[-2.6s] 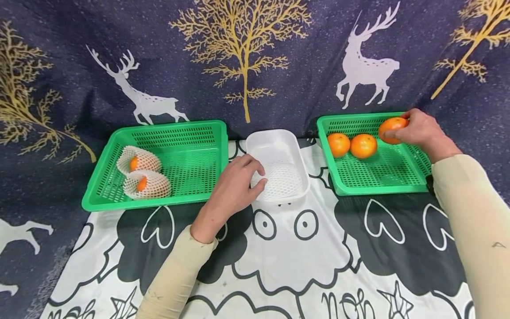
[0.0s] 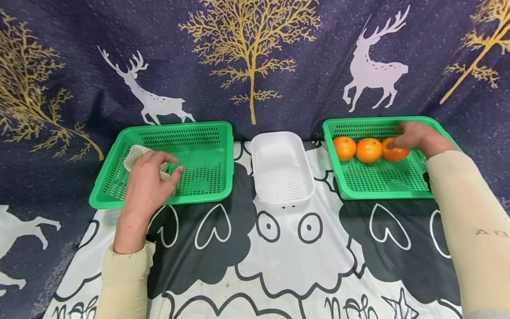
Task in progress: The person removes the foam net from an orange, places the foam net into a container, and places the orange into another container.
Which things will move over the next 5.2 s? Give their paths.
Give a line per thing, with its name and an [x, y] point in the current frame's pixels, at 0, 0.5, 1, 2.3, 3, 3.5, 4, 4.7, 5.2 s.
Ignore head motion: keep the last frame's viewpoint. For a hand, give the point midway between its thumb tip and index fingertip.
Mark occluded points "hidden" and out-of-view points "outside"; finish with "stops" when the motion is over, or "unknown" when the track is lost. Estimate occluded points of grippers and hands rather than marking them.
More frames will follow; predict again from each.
left hand: [176, 165] [169, 164] [164, 165] [154, 175] [156, 176] [159, 176] [158, 176] [157, 173] [160, 171]
right hand: [392, 137] [384, 116] [333, 127] [216, 186] [216, 196] stops

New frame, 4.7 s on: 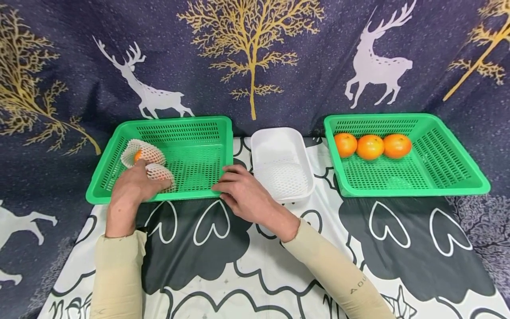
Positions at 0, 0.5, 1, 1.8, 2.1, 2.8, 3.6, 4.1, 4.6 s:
orange: [159, 178] [163, 177] [169, 175] [182, 166] [187, 165] [203, 168] [222, 179] [232, 181] [241, 184]
white foam net: [159, 177] [163, 175] [166, 173] [177, 165] [180, 164] [194, 168] [212, 178] [220, 181] [229, 183]
left hand: [155, 169] [158, 167] [163, 163] [173, 157] [176, 156] [192, 162] [210, 172] [218, 174] [227, 178]
right hand: [215, 193] [215, 193] [215, 193] [215, 194] [215, 194] [215, 194] [220, 192] [231, 190] [266, 186]

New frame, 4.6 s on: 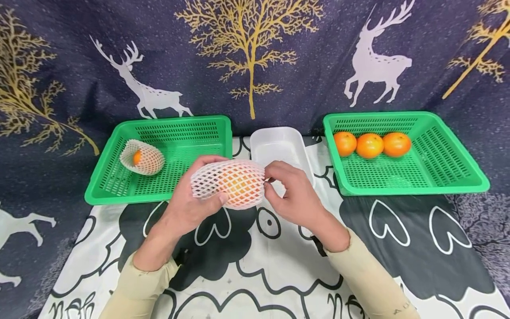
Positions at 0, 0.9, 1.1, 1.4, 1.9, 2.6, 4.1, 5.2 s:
orange: [240, 184] [254, 175] [255, 175] [259, 178] [265, 181] [273, 180] [307, 161] [347, 151]
white foam net: [228, 183] [242, 174] [244, 174] [246, 176] [252, 180] [252, 179] [243, 166] [259, 152]
left hand: [226, 178] [240, 168] [243, 169] [246, 173] [257, 179] [249, 179] [236, 167] [249, 156]
right hand: [265, 185] [271, 176] [270, 178] [265, 182] [262, 185] [269, 181] [300, 161] [342, 151]

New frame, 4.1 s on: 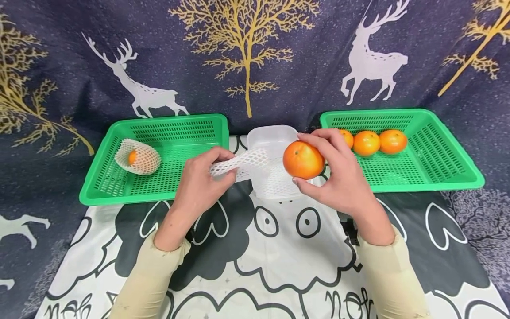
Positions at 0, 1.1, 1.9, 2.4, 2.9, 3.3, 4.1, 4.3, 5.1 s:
orange: [304, 159] [345, 149] [354, 149] [352, 153] [350, 157] stops
white foam net: [240, 165] [258, 152] [279, 145] [286, 140] [285, 136] [285, 136] [283, 150] [283, 152] [282, 155]
left hand: [232, 166] [246, 155] [261, 145] [264, 142] [266, 136] [268, 132] [269, 146] [268, 147] [267, 155]
right hand: [297, 160] [339, 149] [349, 148] [346, 153] [344, 158] [344, 158] [343, 161] stops

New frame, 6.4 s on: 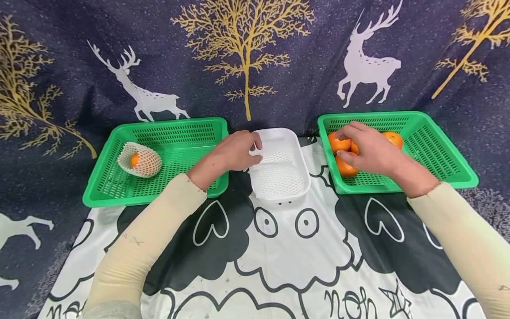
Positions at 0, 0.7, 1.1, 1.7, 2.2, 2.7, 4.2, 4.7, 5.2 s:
left hand: [259, 154] [257, 159] [245, 162] [231, 165] [220, 163] [210, 161] [177, 154] [154, 139] [144, 137]
right hand: [337, 146] [306, 150] [287, 159] [260, 167] [232, 172] [213, 181] [213, 191] stops

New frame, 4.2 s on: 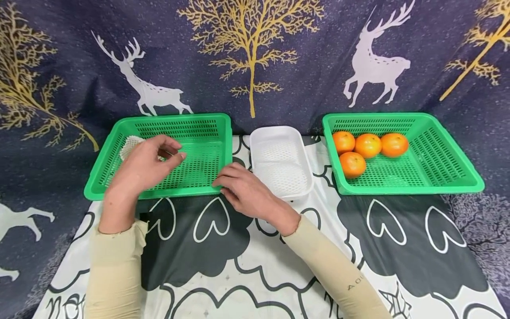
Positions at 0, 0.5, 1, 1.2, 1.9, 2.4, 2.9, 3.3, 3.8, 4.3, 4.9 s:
orange in white foam net: [135, 150] [135, 150] [135, 150] [135, 150] [152, 156] [156, 156] [157, 157] [158, 158] [157, 156] [160, 155] [173, 154]
left hand: [180, 151] [157, 134] [147, 132] [149, 137] [153, 152] [155, 154] [154, 156] [155, 156] [156, 153] [160, 150] [171, 150]

